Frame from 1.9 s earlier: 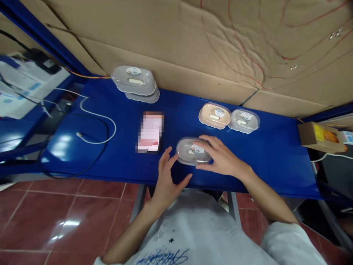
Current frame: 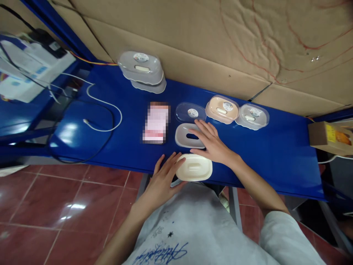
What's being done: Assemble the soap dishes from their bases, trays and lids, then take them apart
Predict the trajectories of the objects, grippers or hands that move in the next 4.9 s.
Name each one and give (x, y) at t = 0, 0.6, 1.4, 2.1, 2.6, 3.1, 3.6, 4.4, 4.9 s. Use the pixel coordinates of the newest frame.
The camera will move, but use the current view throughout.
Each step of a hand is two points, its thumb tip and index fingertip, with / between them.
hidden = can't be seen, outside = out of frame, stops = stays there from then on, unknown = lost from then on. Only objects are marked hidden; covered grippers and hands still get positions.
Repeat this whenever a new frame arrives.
large clear lid with sticker: (191, 113) (191, 113) (191, 113) (191, 113) (189, 124) (191, 154) (200, 161) (193, 138) (188, 115)
large grey slotted tray: (190, 136) (192, 135) (188, 156) (182, 155) (183, 156) (189, 154) (197, 159) (192, 139) (188, 117)
large cream base: (194, 167) (185, 163) (189, 158) (183, 155) (185, 156) (191, 155) (199, 159) (193, 138) hidden
left hand: (186, 181)/(187, 160) (175, 169)/(172, 150) (171, 156)/(179, 147) (169, 154)/(173, 147) (170, 156)/(174, 147) (177, 156)/(181, 145) (197, 178)/(191, 148) (187, 159)/(190, 150) (193, 161)/(197, 152)
right hand: (192, 150)/(189, 131) (182, 187)/(175, 168) (192, 173)/(185, 166) (192, 168)/(183, 155) (188, 135)/(188, 121) (197, 172)/(193, 151) (204, 177)/(203, 167) (194, 150)/(191, 134) (218, 124)/(220, 106)

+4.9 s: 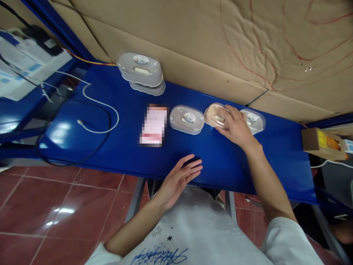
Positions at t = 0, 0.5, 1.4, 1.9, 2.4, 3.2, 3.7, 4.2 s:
medium clear lid with sticker: (218, 116) (206, 164) (219, 124) (219, 124) (219, 124) (219, 124) (219, 124) (217, 139)
peach slotted tray: (217, 117) (204, 165) (201, 166) (216, 145) (217, 144) (209, 148) (198, 160) (202, 163)
medium cream base: (218, 119) (204, 166) (202, 167) (197, 169) (197, 168) (197, 164) (198, 160) (202, 163)
left hand: (191, 165)/(194, 156) (190, 154)/(203, 153) (184, 155)/(202, 155) (181, 160)/(186, 153) (188, 163)/(192, 157) (183, 157)/(195, 153) (183, 156)/(191, 149) (190, 158)/(195, 151)
right hand: (216, 128)/(218, 110) (206, 182)/(209, 155) (194, 186)/(195, 157) (211, 158)/(210, 140) (197, 187)/(192, 169) (210, 164)/(205, 150) (214, 153)/(209, 138) (214, 151)/(218, 132)

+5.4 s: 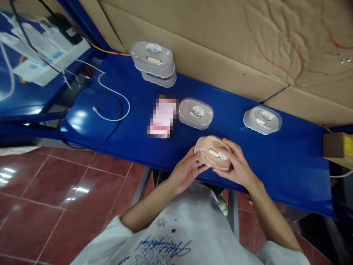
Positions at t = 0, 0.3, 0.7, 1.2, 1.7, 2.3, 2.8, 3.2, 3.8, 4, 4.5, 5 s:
medium clear lid with sticker: (215, 153) (226, 129) (232, 117) stops
peach slotted tray: (213, 153) (225, 130) (231, 119) stops
medium cream base: (213, 153) (225, 131) (230, 119) stops
small clear lid with sticker: (264, 119) (264, 119) (263, 125) (226, 168) (259, 132) (262, 132) (262, 132) (262, 132) (262, 132) (262, 132) (262, 132) (256, 150)
small grey slotted tray: (262, 121) (262, 121) (262, 127) (223, 169) (215, 167) (243, 166) (258, 153) (258, 153) (258, 152) (252, 153) (213, 160) (214, 162)
small cream base: (260, 121) (260, 121) (263, 130) (223, 169) (215, 168) (226, 170) (228, 174) (238, 173) (222, 170) (221, 166) (213, 161) (215, 162)
left hand: (201, 152)/(205, 144) (200, 155)/(202, 144) (205, 160)/(211, 154) (208, 155)/(221, 158) (198, 154)/(210, 154) (211, 154)/(224, 155) (215, 159)/(219, 155) (221, 169)/(220, 154) (213, 162)/(219, 160) (211, 159)/(218, 158) (203, 157)/(203, 146) (204, 154)/(209, 150)
right hand: (215, 167)/(217, 149) (224, 145)/(229, 125) (255, 135)/(267, 116) (217, 189)/(225, 155) (250, 140)/(259, 124) (238, 184)/(242, 157) (233, 180)/(239, 157) (232, 185)/(229, 174) (243, 168)/(249, 154) (245, 166)/(244, 156) (245, 155)/(245, 141) (252, 162)/(261, 146)

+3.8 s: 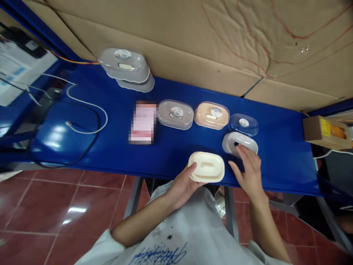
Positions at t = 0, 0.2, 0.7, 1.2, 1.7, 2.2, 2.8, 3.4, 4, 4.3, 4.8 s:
large clear lid with sticker: (176, 113) (176, 113) (176, 113) (176, 113) (176, 113) (176, 113) (176, 113) (179, 154) (181, 109) stops
large grey slotted tray: (176, 116) (176, 116) (176, 116) (176, 116) (176, 116) (176, 116) (176, 116) (176, 156) (172, 160) (175, 158) (183, 132)
large cream base: hidden hidden hidden hidden hidden hidden hidden (172, 157) (170, 160) (169, 165) (170, 165)
small clear lid with sticker: (244, 124) (244, 124) (244, 124) (239, 143) (203, 161) (228, 147) (248, 118) stops
small grey slotted tray: (240, 144) (235, 146) (196, 159) (198, 161) (200, 161) (226, 148) (246, 120) stops
small cream base: (206, 167) (205, 164) (197, 159) (199, 161) (201, 161) (228, 148) (244, 121) stops
left hand: (198, 161)/(206, 158) (196, 158)/(205, 156) (186, 157)/(188, 146) (188, 154)/(195, 149) (186, 151)/(197, 148) (195, 160)/(199, 149) (175, 162)/(181, 157) (153, 150)/(173, 145) (149, 156)/(165, 148) (153, 155)/(168, 147) (160, 172)/(156, 155)
right hand: (230, 162)/(234, 147) (232, 160)/(230, 150) (230, 149)/(227, 136) (238, 154)/(244, 138) (205, 176)/(212, 156) (227, 161)/(235, 144) (179, 132)/(175, 105) (179, 175)/(177, 142) (174, 156)/(169, 128) (177, 175)/(174, 146) (188, 143)/(184, 121)

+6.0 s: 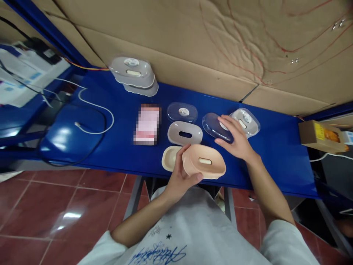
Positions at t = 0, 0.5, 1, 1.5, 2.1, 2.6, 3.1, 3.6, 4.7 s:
medium clear lid with sticker: (217, 127) (213, 118) stops
peach slotted tray: (204, 162) (201, 165) (228, 164) (217, 141) stops
medium cream base: (205, 162) (202, 165) (210, 178) (217, 175) (213, 164) stops
small clear lid with sticker: (246, 121) (246, 121) (246, 121) (246, 121) (252, 121) (232, 166) (241, 124) stops
small grey slotted tray: (245, 124) (245, 124) (245, 124) (245, 124) (245, 123) (223, 174) (218, 174) (230, 179) (248, 144)
small cream base: (243, 124) (243, 124) (243, 124) (243, 124) (242, 125) (223, 176) (219, 174) (233, 178) (237, 181)
left hand: (202, 172)/(189, 145) (201, 176)/(186, 147) (216, 202)/(200, 158) (213, 190)/(215, 165) (211, 180)/(218, 163) (226, 197)/(209, 150) (219, 194)/(205, 154) (234, 203)/(223, 156) (240, 204)/(230, 160)
right hand: (214, 141)/(215, 119) (211, 151)/(211, 124) (233, 186)/(221, 152) (219, 148)/(217, 129) (244, 131)/(255, 115) (242, 192)/(229, 150) (238, 132)/(243, 117) (235, 209)/(233, 161) (233, 198)/(233, 167)

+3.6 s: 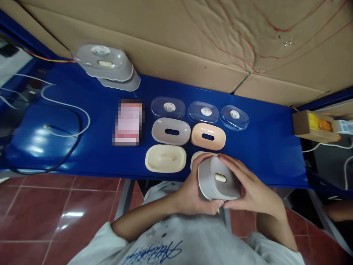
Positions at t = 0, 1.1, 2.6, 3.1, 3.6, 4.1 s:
large grey slotted tray: (171, 132) (171, 132) (171, 132) (167, 131) (156, 150) (162, 159)
large cream base: (165, 158) (165, 158) (153, 169) (161, 160) (159, 150) (165, 159)
small grey slotted tray: (219, 178) (240, 139) stops
small cream base: (220, 179) (225, 182) (222, 168) stops
left hand: (222, 205)/(210, 155) (229, 205)/(219, 159) (137, 176)/(149, 164) (143, 159)/(158, 149) (143, 154)/(157, 144) (144, 161)/(159, 149)
right hand: (224, 209)/(222, 159) (223, 197)/(222, 166) (157, 188)/(148, 184) (169, 148)/(162, 137) (164, 169)/(150, 162) (166, 119)/(163, 94)

